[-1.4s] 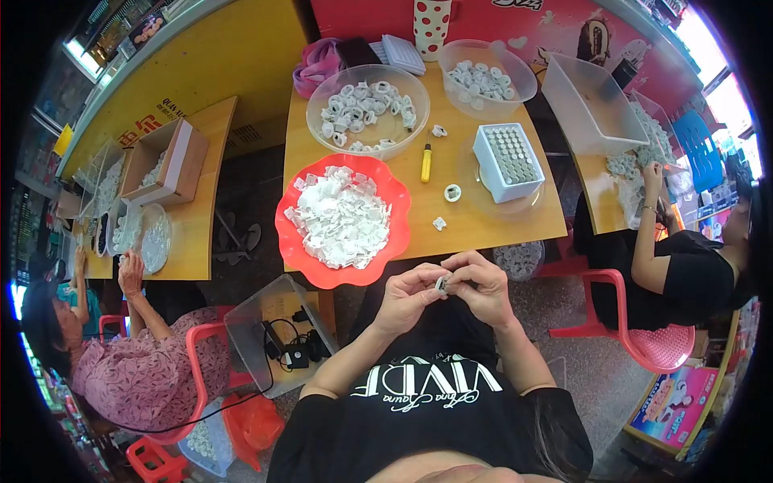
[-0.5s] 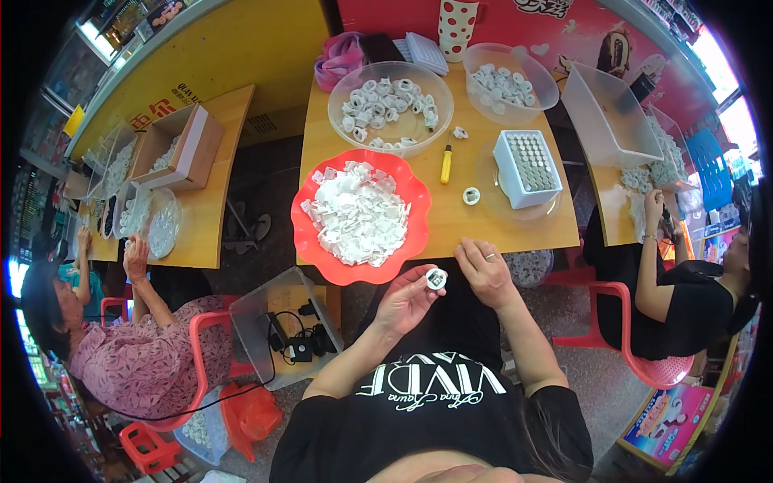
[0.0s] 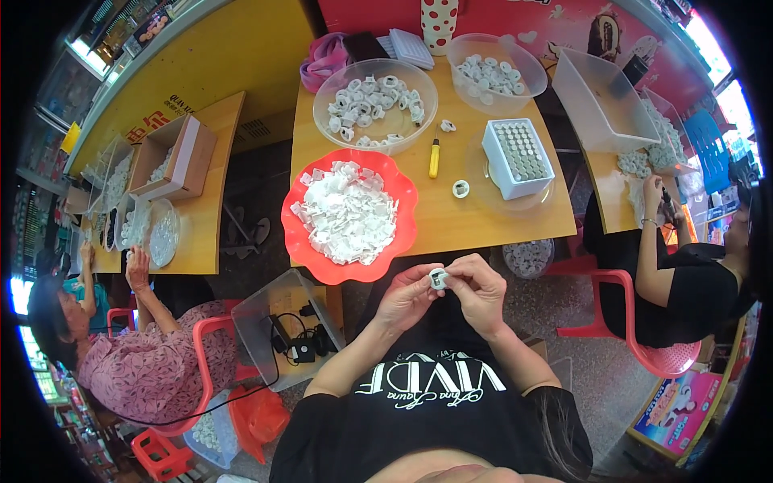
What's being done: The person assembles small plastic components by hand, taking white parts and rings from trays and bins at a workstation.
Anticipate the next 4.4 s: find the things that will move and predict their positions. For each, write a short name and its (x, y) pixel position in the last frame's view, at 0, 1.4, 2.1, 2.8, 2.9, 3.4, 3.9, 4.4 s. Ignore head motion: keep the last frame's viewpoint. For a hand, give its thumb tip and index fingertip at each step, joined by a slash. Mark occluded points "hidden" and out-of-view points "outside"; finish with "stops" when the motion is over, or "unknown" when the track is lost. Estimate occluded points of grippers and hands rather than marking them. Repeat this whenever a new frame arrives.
left hand: (425, 276)/(440, 265) (430, 279)/(443, 268) (430, 280)/(442, 268) (435, 278)/(446, 267) (437, 279)/(447, 268) (443, 280)/(447, 266) (437, 289)/(433, 284) (438, 287)/(433, 280)

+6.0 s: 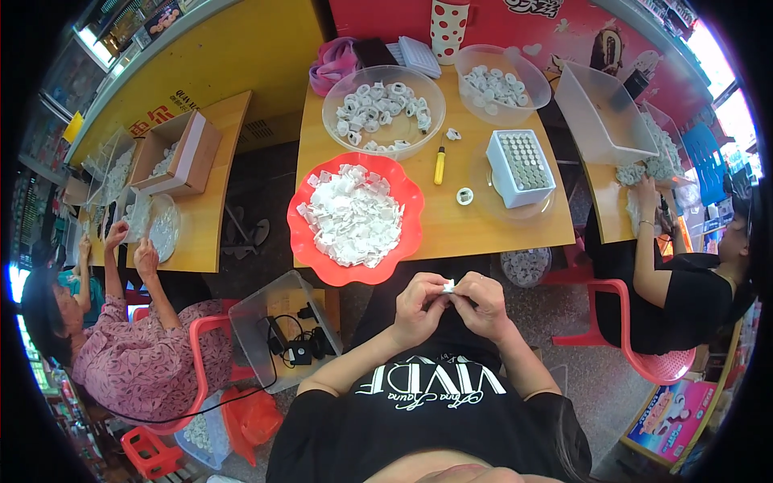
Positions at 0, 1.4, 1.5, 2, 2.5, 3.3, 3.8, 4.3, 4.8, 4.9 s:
white round plastic housing: (465, 196) (462, 197) (461, 199) (462, 266) (457, 282) stops
left hand: (446, 294)/(443, 289) (447, 295)/(451, 279) (448, 295)/(452, 279) (438, 267)/(460, 255) (445, 279)/(462, 266) (449, 286)/(457, 274) stops
right hand: (454, 293)/(459, 292) (469, 204)/(457, 185) (468, 204)/(460, 188) (474, 273)/(450, 246) (473, 288)/(467, 254) (464, 282)/(464, 275) (463, 284)/(464, 277) (465, 288)/(466, 288) (463, 281)/(467, 272) (466, 280)/(470, 269)

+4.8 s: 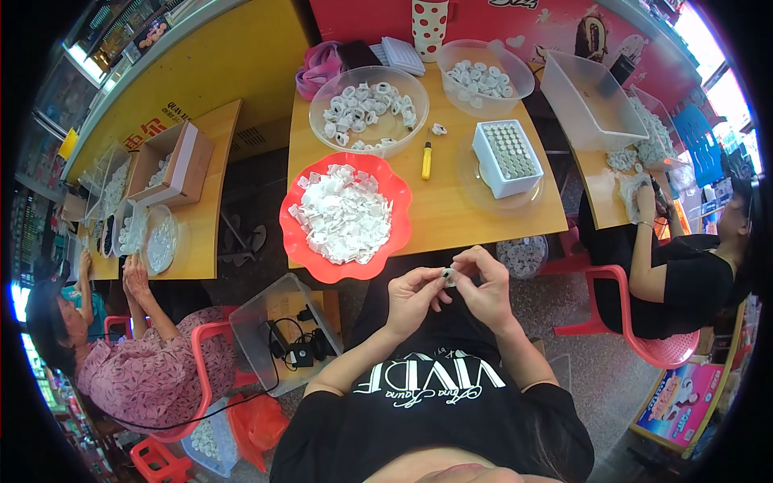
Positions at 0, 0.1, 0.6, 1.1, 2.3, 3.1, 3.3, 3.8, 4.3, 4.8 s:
left hand: (442, 282)/(448, 273) (442, 281)/(448, 272) (438, 279)/(447, 270) (437, 279)/(445, 274) (425, 268)/(442, 258) (427, 272)/(442, 267) stops
right hand: (455, 273)/(459, 264) (458, 272)/(461, 261) (461, 271)/(463, 263) (460, 274)/(462, 263) (539, 173)/(541, 169) (449, 282)/(448, 277) (446, 284)/(445, 279) (537, 189)/(540, 186) (531, 179)/(534, 176) (455, 286)/(454, 272)

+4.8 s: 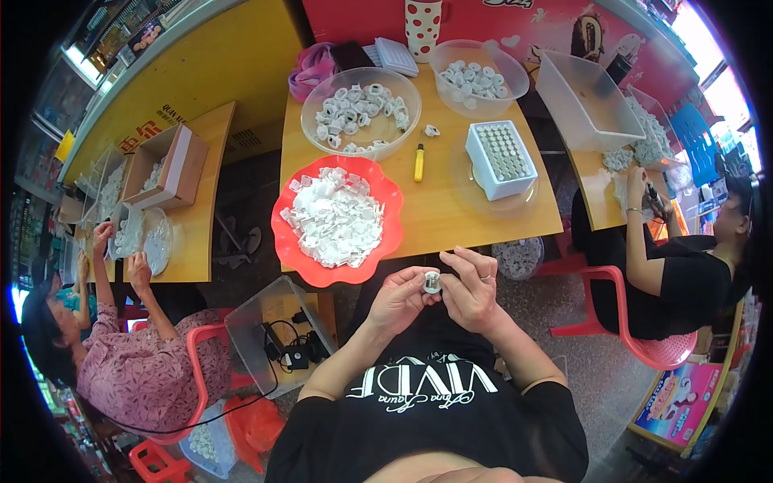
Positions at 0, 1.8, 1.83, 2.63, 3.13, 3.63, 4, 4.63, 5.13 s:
white round plastic housing: (432, 281) (425, 282) (427, 283) (412, 288) (414, 283) (414, 278) (422, 280) stops
small white plastic cover: hidden hidden hidden (419, 204) (431, 228) (439, 238) (434, 282) (426, 284) hidden
left hand: (420, 274)/(436, 270) (424, 279)/(432, 279) (425, 282)/(435, 276) (406, 292)/(417, 281) (402, 281)/(416, 275) (398, 272)/(414, 271) (406, 273)/(421, 274) stops
right hand: (448, 288)/(446, 274) (444, 270)/(444, 264) (446, 261)/(445, 256) (422, 209)/(426, 209) (437, 232)/(446, 237) (442, 241)/(444, 240) (430, 291)/(438, 265) (429, 292)/(426, 260) (426, 286)/(441, 246)

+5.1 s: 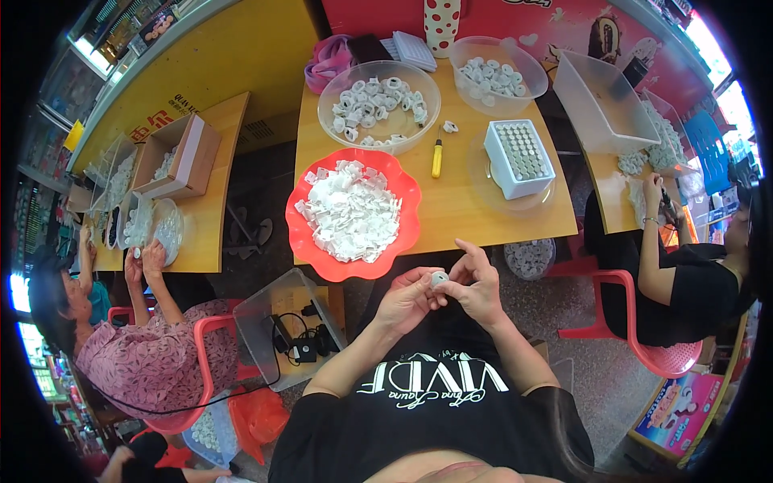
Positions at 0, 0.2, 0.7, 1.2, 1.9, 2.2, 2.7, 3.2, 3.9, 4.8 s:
left hand: (424, 275)/(440, 272) (429, 276)/(444, 272) (436, 280)/(447, 271) (440, 283)/(446, 271) (443, 290)/(434, 282) (443, 295)/(438, 292) (438, 294)/(430, 287) (441, 295)/(436, 288) (446, 287)/(446, 272) (441, 283)/(447, 267)
right hand: (440, 284)/(457, 244) (439, 287)/(453, 249) (447, 288)/(452, 264) (446, 286)/(454, 269) (452, 284)/(455, 282) (456, 292)/(458, 288) (452, 292)/(455, 289) (451, 290)/(457, 290) (450, 110)/(447, 99) (431, 199)/(427, 175)

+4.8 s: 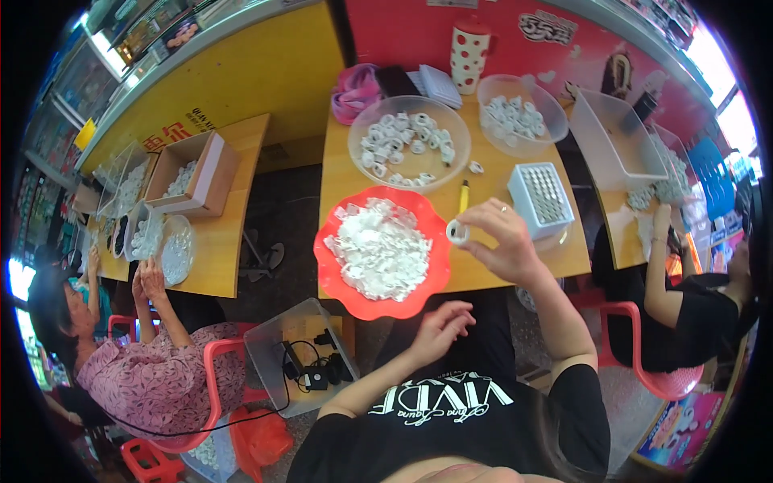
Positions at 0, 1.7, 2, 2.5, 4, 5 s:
white round plastic housing: (457, 232) (476, 315) (476, 321) (472, 314) (467, 322) (439, 320)
left hand: (465, 321)/(470, 305) (465, 316)/(475, 304) (466, 322)/(476, 311) (460, 314)/(473, 305) (468, 327)/(473, 318) (439, 327)/(447, 310)
right hand: (465, 243)/(464, 220) (487, 321)/(484, 315) (484, 324)/(484, 321) (555, 230)/(559, 226) (471, 325)/(479, 323) (411, 259)/(410, 255)

